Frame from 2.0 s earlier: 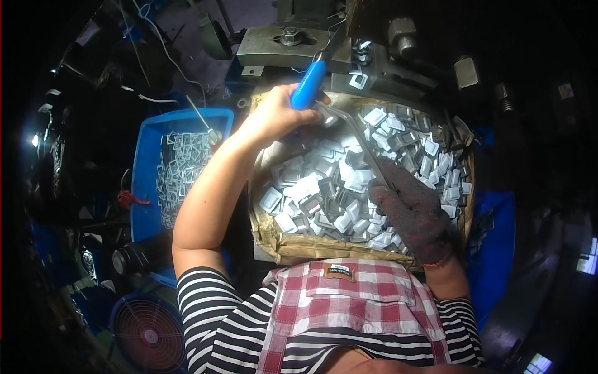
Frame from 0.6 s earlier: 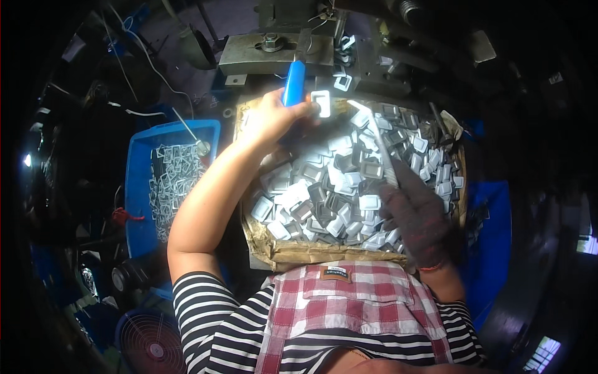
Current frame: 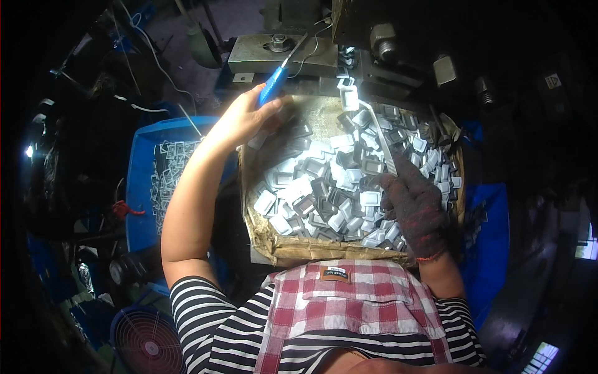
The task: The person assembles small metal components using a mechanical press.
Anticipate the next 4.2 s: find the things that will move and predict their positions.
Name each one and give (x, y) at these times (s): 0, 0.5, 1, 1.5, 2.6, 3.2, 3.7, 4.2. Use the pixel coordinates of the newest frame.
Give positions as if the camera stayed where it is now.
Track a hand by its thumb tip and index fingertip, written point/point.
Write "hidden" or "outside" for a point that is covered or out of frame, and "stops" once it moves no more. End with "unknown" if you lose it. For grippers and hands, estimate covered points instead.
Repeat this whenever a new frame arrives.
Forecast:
blue-handled blade tool: (276, 82) (337, 66) (319, 82) (290, 84) (334, 62) (310, 103) (297, 81) (291, 77)
long bent metal tweezers: (384, 142) (418, 141) (416, 102) (420, 122) (419, 134) (404, 102) (366, 143) (374, 140)
small rectangular metal piece: (349, 97) (395, 97) hidden hidden hidden hidden hidden hidden
small rectangular metal piece: hidden hidden hidden (311, 110) (396, 90) hidden hidden hidden
small rectangular metal piece: hidden hidden hidden hidden hidden hidden (318, 105) (338, 98)
left hand: (281, 103)/(279, 96) (321, 78)/(312, 75) (310, 104)/(299, 90) (303, 118)/(292, 108) (319, 79)/(306, 74) (300, 126)/(289, 108) (315, 110)/(304, 103) (305, 99)/(294, 100)
right hand: (386, 180)/(386, 158) (418, 175)/(419, 155) (415, 121)/(419, 100) (413, 161)/(417, 137) (416, 166)/(423, 139) (396, 125)/(405, 106) (376, 185)/(374, 162) (375, 178)/(377, 159)

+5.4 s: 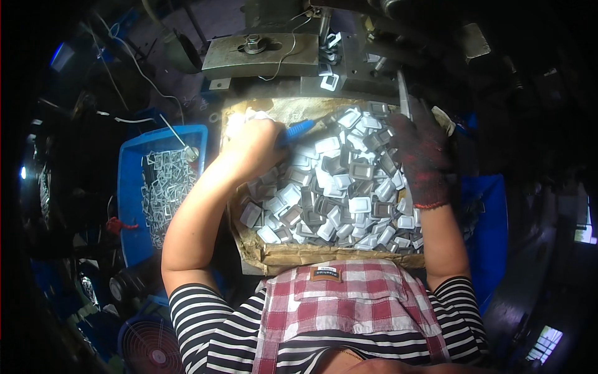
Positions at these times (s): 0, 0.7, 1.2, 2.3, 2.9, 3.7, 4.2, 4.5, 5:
blue-handled blade tool: (301, 129) (278, 88) (299, 84) (272, 100) (273, 92) (323, 37) (296, 99) (280, 86) (287, 94)
long bent metal tweezers: (404, 96) (346, 151) (389, 135) (411, 114) (337, 159) (418, 114) (405, 97) (373, 145) (344, 164)
small rectangular metal piece: hidden (303, 111) (355, 92) hidden hidden hidden hidden hidden hidden
small rectangular metal piece: hidden hidden hidden hidden (294, 122) (388, 72) hidden hidden hidden
small rectangular metal piece: hidden hidden hidden hidden hidden hidden hidden (303, 110) (299, 126)
left hand: (283, 149)/(276, 130) (301, 116)/(291, 109) (287, 104)/(279, 88) (276, 130)/(264, 122) (285, 120)/(273, 117) (311, 63)/(299, 56) (288, 126)/(283, 110) (297, 113)/(287, 108) (296, 128)/(295, 115)
right hand: (399, 120)/(404, 100) (356, 193)/(355, 171) (393, 173)/(395, 154) (407, 158)/(412, 132) (351, 199)/(349, 174) (416, 149)/(418, 120) (400, 124)/(405, 100) (383, 186)/(382, 160) (358, 202)/(352, 173)

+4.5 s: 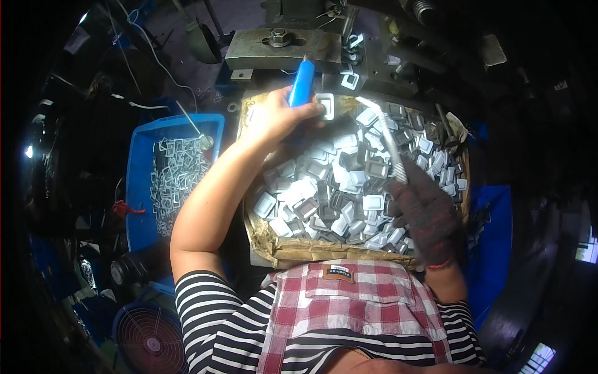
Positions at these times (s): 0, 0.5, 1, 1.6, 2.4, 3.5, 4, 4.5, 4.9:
blue-handled blade tool: (303, 80) (309, 88) (347, 60) (344, 141) (307, 80) (344, 61) (339, 129) (305, 89) (310, 90)
long bent metal tweezers: (392, 145) (362, 162) (431, 137) (413, 101) (368, 152) (428, 103) (435, 105) (374, 159) (396, 145)
small rectangular metal piece: (324, 106) (320, 120) (409, 87) hidden hidden hidden hidden hidden hidden
small rectangular metal piece: hidden hidden hidden hidden hidden hidden hidden (325, 116) (359, 100)
left hand: (318, 108)/(308, 103) (317, 122)/(316, 110) (332, 76)/(319, 67) (327, 160)/(326, 140) (327, 109)/(318, 104) (334, 86)/(317, 77) (321, 163)/(310, 148) (322, 122)/(309, 115) (312, 109)/(296, 107)
right hand: (399, 186)/(399, 160) (374, 200)/(369, 171) (429, 173)/(432, 147) (407, 128)/(413, 108) (374, 194)/(376, 169) (422, 129)/(425, 108) (424, 134)/(430, 115) (382, 201)/(376, 176) (395, 185)/(396, 162)

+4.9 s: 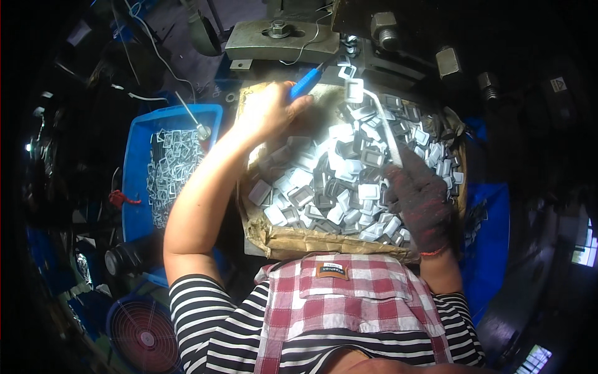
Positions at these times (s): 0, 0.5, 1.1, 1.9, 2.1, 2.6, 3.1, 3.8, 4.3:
blue-handled blade tool: (306, 82) (350, 35) (315, 118) (296, 77) (304, 81) (308, 111) (311, 140) (303, 117) (300, 82)
long bent metal tweezers: (391, 136) (432, 106) (429, 96) (362, 152) (357, 155) (428, 105) (417, 93) (400, 138) (368, 149)
small rectangular metal piece: (354, 91) (407, 65) hidden hidden hidden hidden hidden hidden hidden
small rectangular metal piece: hidden hidden hidden (322, 103) (318, 115) (413, 63) hidden hidden hidden
left hand: (308, 101)/(292, 99) (338, 58)/(324, 53) (305, 141)/(298, 125) (312, 107)/(308, 99) (311, 112)/(310, 100) (345, 56)/(330, 51) (299, 162)/(287, 148) (303, 143)/(289, 120) (316, 108)/(310, 103)
right hand: (389, 175)/(390, 153) (428, 133)/(431, 108) (422, 122)/(428, 101) (371, 192)/(367, 165) (367, 192)/(362, 162) (423, 134)/(431, 106) (406, 110)/(413, 93) (396, 174)/(399, 152) (376, 191)/(372, 165)

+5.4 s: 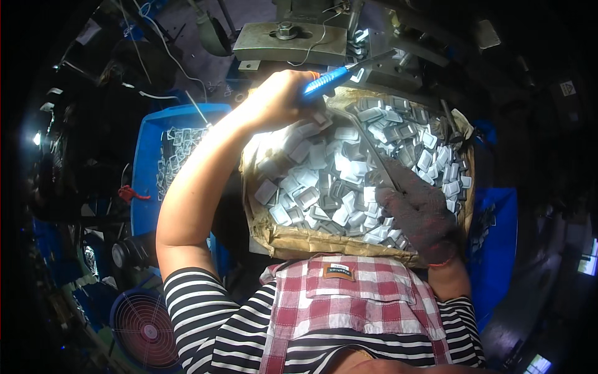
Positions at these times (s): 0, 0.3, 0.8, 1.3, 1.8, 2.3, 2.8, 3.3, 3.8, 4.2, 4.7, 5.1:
blue-handled blade tool: (329, 80) (332, 78) (342, 35) (308, 80) (312, 78) (319, 80) (350, 37) (322, 119) (306, 83) (311, 83) (348, 61) (338, 65)
long bent metal tweezers: (375, 154) (371, 148) (428, 93) (441, 104) (374, 147) (376, 150) (425, 95) (434, 98) (367, 151) (360, 150) (431, 126) (419, 90)
small rectangular metal piece: (320, 119) (337, 98) hidden hidden hidden hidden hidden hidden hidden hidden hidden hidden
small rectangular metal piece: hidden hidden hidden (324, 101) (334, 100) (341, 113) hidden hidden hidden hidden hidden hidden
small rectangular metal piece: hidden hidden hidden hidden hidden hidden hidden hidden (325, 106) (322, 103) (412, 83) hidden
left hand: (315, 113)/(328, 96) (331, 109)/(340, 89) (330, 58)/(318, 53) (313, 108)/(303, 98) (333, 106)/(324, 102) (324, 104)/(320, 96) (325, 60)/(322, 57) (306, 135)/(294, 124) (320, 109)/(308, 107) (316, 111)/(311, 101) (335, 76)/(328, 66) (323, 86)/(319, 75)
right hand: (380, 208)/(377, 195) (390, 200)/(383, 165) (421, 119)/(425, 97) (433, 133)/(435, 115) (377, 188)/(378, 164) (385, 188)/(383, 164) (417, 122)/(420, 101) (428, 126)/(434, 105) (374, 190)/(373, 163) (370, 189)/(367, 163) (427, 160)/(428, 138) (411, 112)/(415, 94)

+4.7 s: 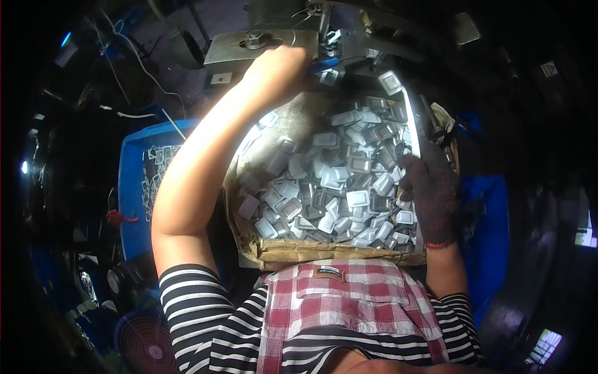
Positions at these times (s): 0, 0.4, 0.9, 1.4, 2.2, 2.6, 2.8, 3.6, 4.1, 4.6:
blue-handled blade tool: (324, 65) (314, 69) (275, 85) (282, 86) (333, 38) (295, 139) (296, 140) (280, 86) (321, 84) (323, 36)
long bent metal tweezers: (412, 126) (399, 90) (399, 122) (348, 152) (407, 96) (399, 90) (412, 104) (345, 154) (351, 152) (400, 90)
small rectangular metal piece: hidden hidden hidden hidden hidden hidden hidden (301, 113) (318, 118) hidden
left hand: (312, 81)/(304, 71) (300, 92)/(295, 81) (291, 116)/(282, 106) (301, 116)/(296, 108) (312, 57)/(308, 58) (281, 168)/(273, 148) (279, 158)/(273, 140) (298, 114)/(290, 100) (298, 108)/(299, 94) (307, 61)/(298, 57)
right hand: (410, 160)/(410, 137) (391, 112)/(395, 94) (396, 163)/(400, 136) (358, 194)/(354, 168) (401, 123)/(404, 101) (390, 113)/(395, 96) (404, 138)/(408, 111) (354, 195)/(352, 170) (366, 193)/(361, 168) (394, 115)/(397, 97)

